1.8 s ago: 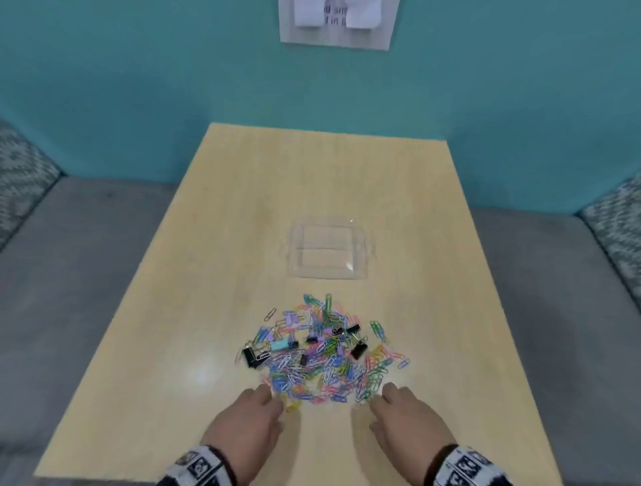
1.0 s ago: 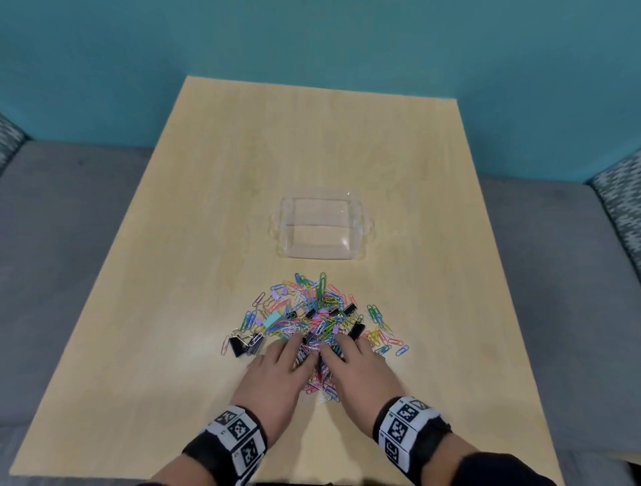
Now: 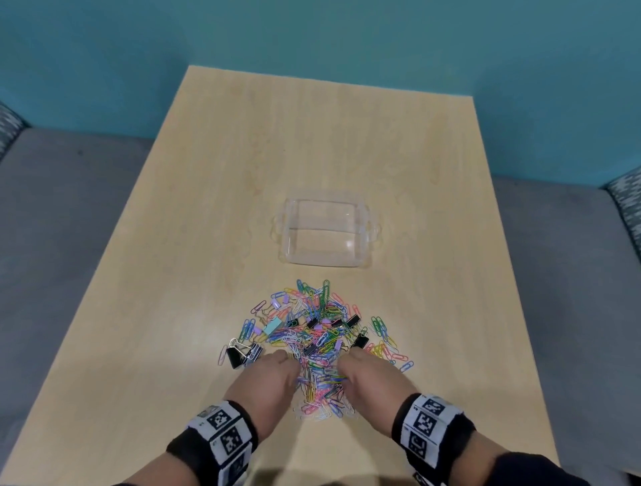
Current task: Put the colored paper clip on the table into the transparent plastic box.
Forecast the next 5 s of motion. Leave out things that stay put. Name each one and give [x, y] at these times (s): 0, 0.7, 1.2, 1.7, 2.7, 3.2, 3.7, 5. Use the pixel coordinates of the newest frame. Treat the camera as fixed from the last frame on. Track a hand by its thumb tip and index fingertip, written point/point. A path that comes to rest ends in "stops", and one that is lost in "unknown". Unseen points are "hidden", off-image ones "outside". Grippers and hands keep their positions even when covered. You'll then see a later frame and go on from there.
pile of colored paper clips: [320, 343] [324, 351] [324, 351] [322, 344] [321, 341] [329, 348] [329, 348] [317, 330]
left hand: [289, 400]/[288, 393] [303, 243]/[306, 235] [293, 427]/[286, 429] [307, 432]/[306, 374] [298, 391]/[299, 390] [308, 269]/[305, 268] [291, 255]/[295, 251] [296, 383]/[309, 378]
right hand: [352, 381]/[346, 383] [345, 241]/[346, 234] [381, 446]/[374, 434] [341, 420]/[341, 368] [354, 382]/[352, 384] [352, 268]/[354, 265] [375, 256]/[374, 248] [355, 392]/[335, 370]

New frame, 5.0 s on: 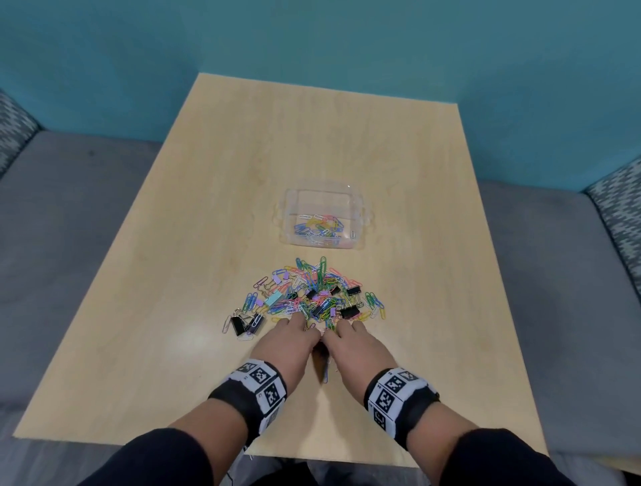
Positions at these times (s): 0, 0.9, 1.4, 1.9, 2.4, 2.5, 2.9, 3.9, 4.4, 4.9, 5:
pile of colored paper clips: [316, 298] [323, 312] [323, 312] [318, 305] [316, 292] [316, 293] [316, 296] [325, 288] [325, 288] [317, 300] [318, 299]
left hand: [295, 348]/[307, 344] [306, 240]/[304, 244] [295, 262]/[291, 259] [303, 360]/[294, 359] [309, 343]/[318, 310] [304, 342]/[316, 323] [287, 346]/[300, 344] [311, 272]/[311, 273] [305, 207]/[305, 202] [307, 361]/[299, 366] [304, 353]/[296, 353]
right hand: [350, 353]/[331, 335] [346, 248]/[347, 251] [360, 260]/[356, 254] [340, 360]/[343, 362] [328, 350]/[326, 317] [336, 348]/[327, 325] [358, 356]/[336, 342] [354, 276]/[351, 273] [350, 208]/[350, 200] [344, 368]/[342, 366] [334, 358]/[334, 356]

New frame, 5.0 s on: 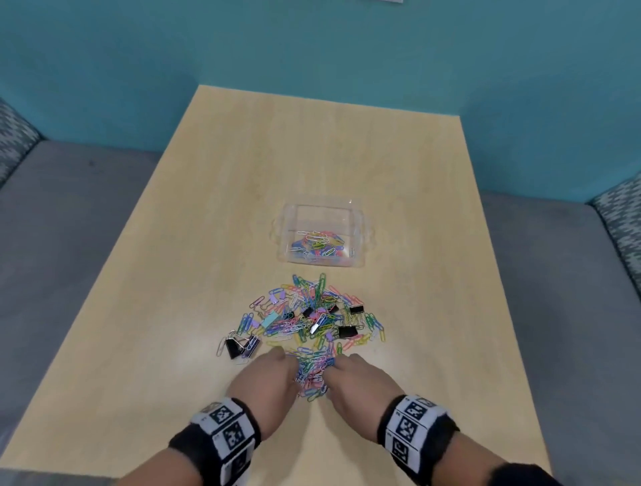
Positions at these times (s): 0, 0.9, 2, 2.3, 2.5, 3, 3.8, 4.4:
pile of colored paper clips: [314, 326] [313, 314] [318, 327] [318, 327] [318, 327] [312, 311] [313, 313] [320, 321]
left hand: [299, 380]/[291, 380] [287, 374]/[296, 372] [309, 229]/[306, 232] [295, 259]/[292, 248] [288, 374]/[279, 358] [306, 363]/[316, 346] [294, 368]/[298, 373] [306, 262]/[307, 263]
right hand: [331, 386]/[331, 383] [353, 385]/[331, 368] [344, 234]/[340, 235] [355, 267]/[351, 253] [362, 375]/[358, 351] [327, 366]/[316, 350] [350, 373]/[330, 365] [341, 270]/[347, 270]

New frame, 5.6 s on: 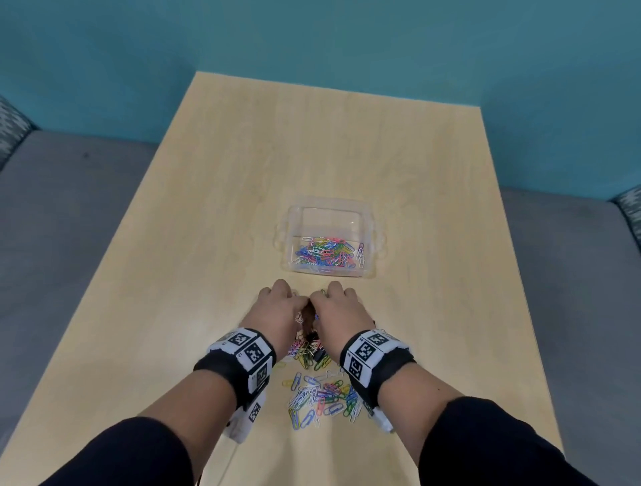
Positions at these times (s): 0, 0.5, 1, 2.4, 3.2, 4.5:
pile of colored paper clips: [316, 366] [320, 365] [325, 362] [328, 363] [318, 347] [325, 360]
left hand: [293, 324]/[306, 307] [295, 320]/[291, 320] [296, 319]/[306, 311] [297, 280]/[297, 270] [302, 405]/[320, 384] [300, 273]/[306, 274]
right hand: [321, 326]/[316, 303] [325, 321]/[332, 319] [330, 314]/[340, 310] [361, 290]/[357, 276] [341, 399]/[331, 373] [359, 283]/[363, 280]

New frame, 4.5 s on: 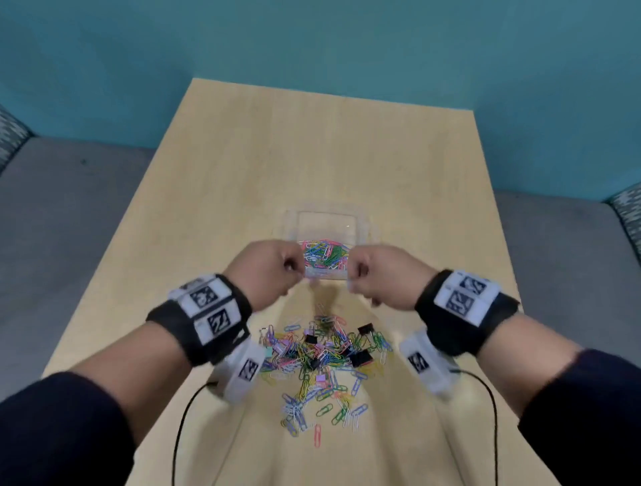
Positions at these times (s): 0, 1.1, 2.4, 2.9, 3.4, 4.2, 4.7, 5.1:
left hand: [295, 277]/[301, 278] [302, 354]/[299, 328] [295, 392]/[301, 369] [283, 390]/[284, 393] [280, 381]/[287, 381] [283, 383]/[282, 389] [286, 310]/[290, 311] [303, 244]/[308, 233]
right hand: [353, 286]/[357, 283] [326, 376]/[322, 322] [346, 396]/[333, 374] [361, 392]/[353, 392] [362, 379]/[357, 383] [355, 385]/[356, 389] [357, 316]/[359, 319] [351, 245]/[347, 234]

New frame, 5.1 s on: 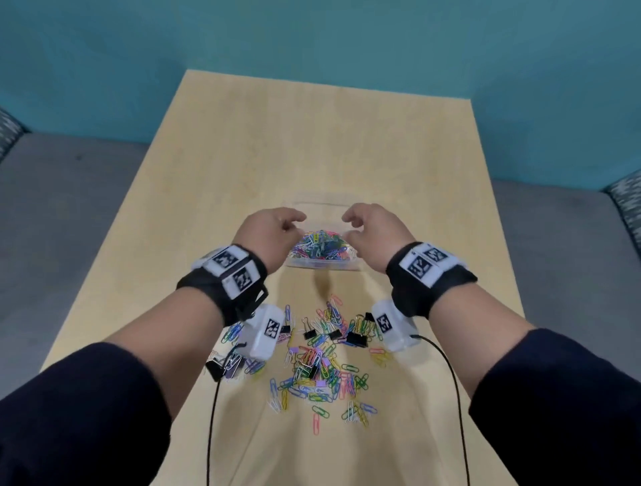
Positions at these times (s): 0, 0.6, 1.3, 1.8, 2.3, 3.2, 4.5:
left hand: [299, 234]/[304, 223] [308, 421]/[285, 366] [290, 381]/[285, 382] [284, 382]/[282, 384] [295, 259]/[291, 261] [298, 417]/[307, 369] [288, 374]/[287, 381]
right hand: [347, 234]/[343, 223] [338, 433]/[352, 367] [345, 378]/[346, 376] [361, 384]/[358, 386] [358, 262]/[360, 259] [344, 412]/[343, 359] [361, 372]/[362, 371]

